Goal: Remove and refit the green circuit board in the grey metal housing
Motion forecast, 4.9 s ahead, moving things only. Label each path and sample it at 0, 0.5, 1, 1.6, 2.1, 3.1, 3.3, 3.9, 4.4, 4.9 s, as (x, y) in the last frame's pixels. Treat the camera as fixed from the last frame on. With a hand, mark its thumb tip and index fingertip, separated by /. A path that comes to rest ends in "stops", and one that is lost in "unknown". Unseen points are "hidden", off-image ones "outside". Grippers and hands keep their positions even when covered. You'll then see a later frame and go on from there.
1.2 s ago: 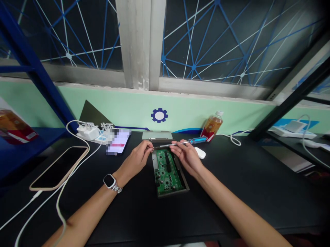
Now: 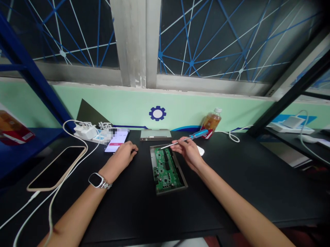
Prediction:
green circuit board: (167, 169) (167, 169) (167, 169) (167, 169) (160, 166) (161, 160) (163, 158) (161, 154) (166, 156) (166, 154)
blue-handled screwdriver: (187, 139) (190, 137) (192, 155) (181, 141) stops
left hand: (135, 151)/(137, 152) (134, 151)/(137, 152) (157, 145)/(158, 146) (156, 143)/(156, 145) (155, 144)/(156, 146) (161, 146)/(163, 146) (160, 141)/(161, 144) (157, 143)/(157, 138) (152, 146)/(150, 156) (147, 143)/(157, 150)
right hand: (178, 141)/(182, 141) (186, 135)/(184, 137) (177, 153)/(187, 158) (172, 152)/(177, 156) (161, 160)/(166, 161) (163, 151)/(168, 160) (165, 149)/(167, 156) (165, 154)/(170, 157) (174, 147)/(175, 153) (175, 152)/(169, 148)

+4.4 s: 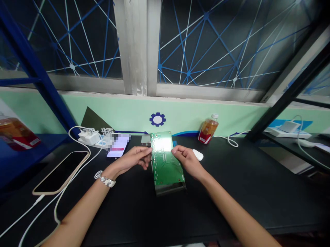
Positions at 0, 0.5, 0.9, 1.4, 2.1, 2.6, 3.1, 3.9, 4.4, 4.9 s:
green circuit board: (165, 160) (165, 158) (163, 157) (161, 152) (163, 159) (165, 158) (157, 154) (159, 155) (164, 156) (162, 159)
left hand: (152, 150)/(150, 160) (148, 147)/(156, 154) (154, 159)/(157, 159) (151, 151)/(150, 144) (161, 153)/(159, 156) (155, 146)/(165, 160) (149, 146)/(164, 152) (152, 155)/(163, 146) (157, 153)/(159, 142) (151, 153)/(157, 150)
right hand: (172, 151)/(174, 158) (174, 156)/(168, 152) (168, 167)/(162, 160) (171, 155)/(176, 145) (164, 157)/(165, 159) (166, 155)/(165, 157) (169, 156)/(164, 152) (168, 157)/(164, 151) (166, 159)/(166, 157) (172, 156)/(169, 162)

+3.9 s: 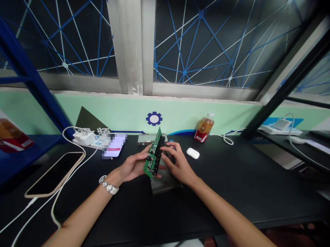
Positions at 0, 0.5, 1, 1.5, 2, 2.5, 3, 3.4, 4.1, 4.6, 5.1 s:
green circuit board: (155, 154) (160, 155) (158, 158) (153, 156) (158, 161) (154, 163) (158, 162) (153, 157) (156, 154) (153, 156) (157, 151)
left hand: (147, 154)/(159, 145) (152, 152)/(155, 141) (147, 152)/(153, 149) (150, 156)/(153, 149) (150, 150)/(149, 151) (152, 152)/(150, 154) (157, 152)/(161, 148) (154, 148)/(153, 141) (148, 149)/(150, 144) (150, 146)/(156, 145) (145, 145)/(148, 139)
right hand: (164, 156)/(160, 150) (162, 158)/(162, 156) (167, 155)/(165, 161) (163, 156)/(162, 146) (165, 155)/(161, 141) (162, 158)/(160, 151) (160, 156)/(159, 149) (155, 166)/(156, 153) (163, 155)/(157, 155) (158, 156)/(152, 150) (165, 154)/(169, 161)

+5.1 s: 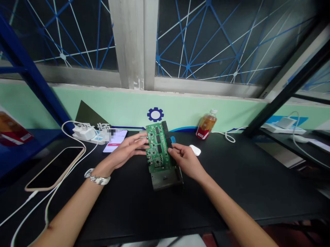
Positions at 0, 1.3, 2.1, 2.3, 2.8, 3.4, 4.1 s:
green circuit board: (159, 147) (168, 162) (163, 156) (160, 149) (159, 146) (161, 142) (161, 153)
left hand: (146, 141)/(150, 135) (160, 170)/(168, 146) (164, 156)/(160, 149) (156, 149)/(153, 147) (154, 148)/(157, 143) (151, 144)/(149, 142) (154, 146)/(156, 144)
right hand: (167, 150)/(171, 158) (164, 152)/(169, 154) (165, 150)/(167, 156) (168, 148)/(171, 151) (165, 153)/(166, 157) (172, 146)/(172, 152) (167, 152)/(168, 148)

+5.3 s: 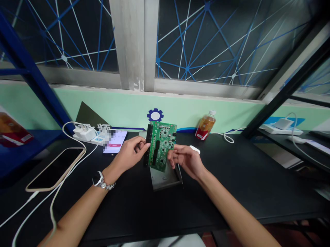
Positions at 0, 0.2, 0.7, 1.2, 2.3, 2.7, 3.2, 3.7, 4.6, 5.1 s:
green circuit board: (160, 145) (159, 148) (160, 153) (162, 149) (161, 150) (155, 152) (157, 151) (159, 150) (159, 154) (158, 149)
left hand: (149, 146)/(146, 148) (152, 148)/(151, 151) (157, 150)/(156, 153) (154, 147)/(149, 149) (152, 148)/(151, 136) (152, 146)/(152, 137) (152, 146)/(154, 139) (156, 147)/(161, 143) (156, 150)/(157, 140) (159, 162)/(151, 129)
right hand: (175, 151)/(172, 157) (166, 156)/(165, 158) (163, 159)/(160, 153) (170, 149)/(175, 163) (170, 161)/(166, 140) (158, 176)/(160, 142) (164, 155)/(162, 141) (160, 164)/(158, 140) (161, 155)/(154, 151) (163, 153)/(163, 153)

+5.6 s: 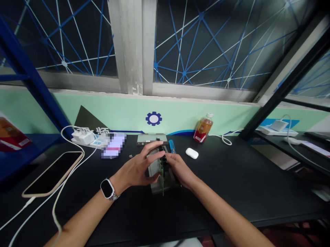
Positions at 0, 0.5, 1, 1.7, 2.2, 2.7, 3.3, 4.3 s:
green circuit board: (163, 165) (163, 159) (158, 153) (153, 150) (155, 152) (155, 163) (156, 152) (154, 151)
left hand: (157, 175)/(166, 153) (156, 153)/(157, 147) (151, 152)/(153, 144) (153, 152)/(154, 151) (142, 146)/(146, 142) (150, 152)/(152, 145) (151, 149)/(150, 137) (154, 150)/(157, 143)
right hand: (162, 154)/(164, 166) (166, 151)/(170, 159) (170, 152)/(173, 152) (159, 163)/(159, 166) (170, 155)/(165, 150) (161, 159)/(161, 153) (166, 150)/(167, 149) (154, 175)/(154, 149)

